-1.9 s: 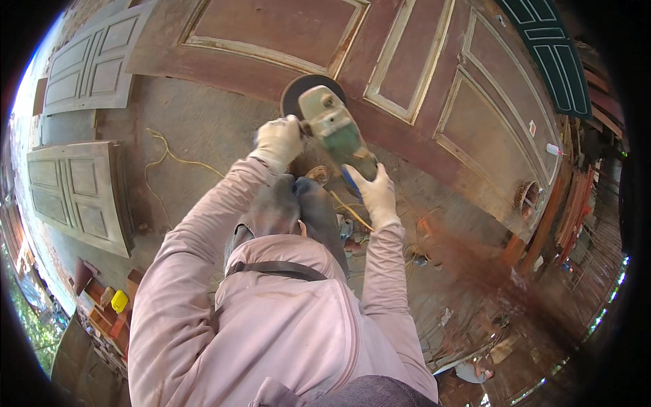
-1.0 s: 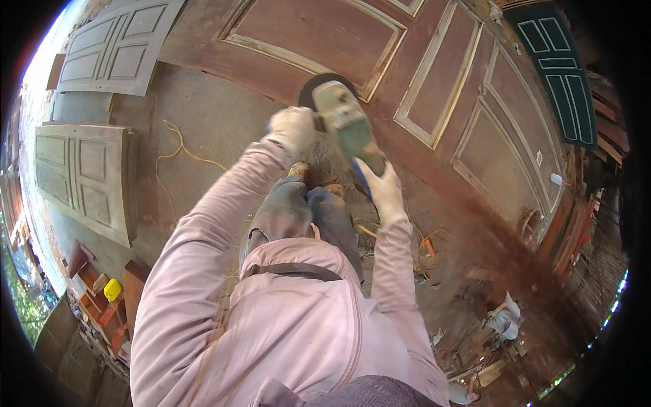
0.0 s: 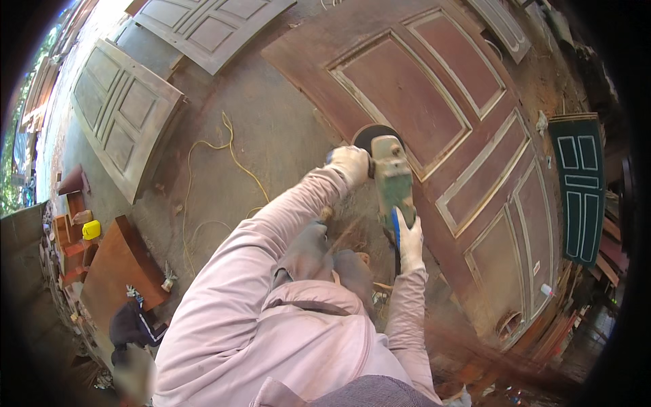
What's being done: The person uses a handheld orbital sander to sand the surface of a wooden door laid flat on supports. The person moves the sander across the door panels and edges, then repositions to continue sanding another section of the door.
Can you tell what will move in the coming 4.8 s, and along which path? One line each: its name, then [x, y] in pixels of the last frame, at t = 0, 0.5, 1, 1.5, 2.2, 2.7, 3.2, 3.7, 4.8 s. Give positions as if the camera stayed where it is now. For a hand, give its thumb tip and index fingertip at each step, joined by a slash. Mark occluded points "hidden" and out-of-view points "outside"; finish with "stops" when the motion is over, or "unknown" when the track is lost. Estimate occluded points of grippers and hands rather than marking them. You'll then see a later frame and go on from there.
green and grey electric sander: [391, 173] [345, 99] [427, 234] [463, 322] [468, 299] [456, 311] [471, 344] [472, 317] [474, 343]
left hand: [363, 171]/[357, 165] [316, 99]/[311, 96] [409, 232]/[399, 225] [457, 322]/[451, 318] [455, 296]/[451, 289] [446, 309]/[440, 305] [466, 340]/[464, 337] [461, 317]/[459, 310] [468, 338]/[467, 334]
right hand: [396, 211]/[408, 212] [359, 132]/[389, 134] [422, 275]/[434, 276] [451, 346]/[450, 346] [457, 327]/[455, 325] [450, 337]/[452, 335] [459, 361]/[456, 360] [464, 341]/[462, 338] [461, 359]/[455, 358]

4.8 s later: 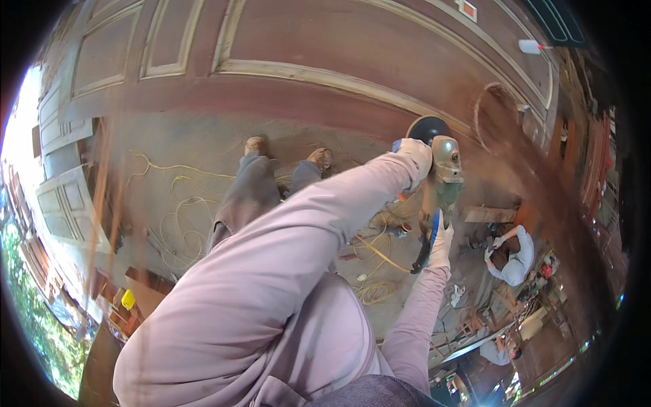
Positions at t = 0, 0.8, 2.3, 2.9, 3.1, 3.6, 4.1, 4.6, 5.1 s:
green and grey electric sander: [444, 171] [290, 121] [235, 92] outside outside [222, 65] outside [229, 13] [241, 27]
left hand: [418, 167]/[414, 161] [263, 134]/[257, 137] [212, 118]/[212, 116] outside outside [208, 88]/[205, 93] outside [211, 39]/[210, 43] [221, 47]/[220, 51]
right hand: [437, 210]/[434, 210] [308, 168]/[341, 157] [252, 122]/[288, 106] outside outside [242, 77]/[284, 58] outside [250, 19]/[294, 13] [262, 40]/[302, 37]

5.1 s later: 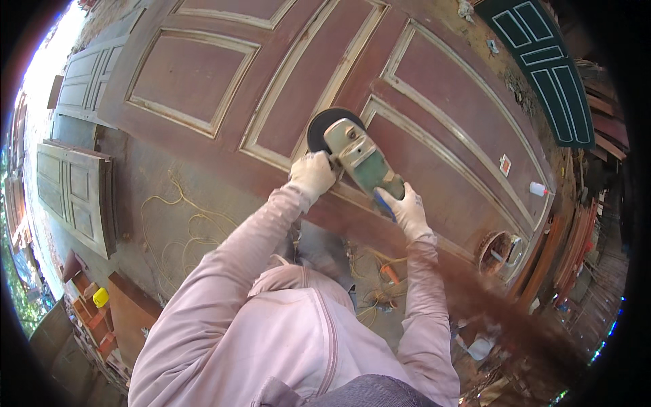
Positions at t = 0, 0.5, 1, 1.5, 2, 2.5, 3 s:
green and grey electric sander: [356, 156] [441, 140] [427, 123] [431, 142] [490, 205] [452, 147] [412, 121]
left hand: [332, 165]/[326, 164] [416, 140]/[413, 139] [402, 122]/[397, 118] [409, 138]/[404, 137] [479, 194]/[476, 191] [431, 142]/[426, 140] [391, 119]/[382, 117]
right hand: [379, 190]/[397, 186] [452, 173]/[455, 175] [435, 157]/[434, 166] [442, 174]/[444, 182] [486, 230]/[478, 233] [455, 184]/[451, 190] [427, 158]/[433, 164]

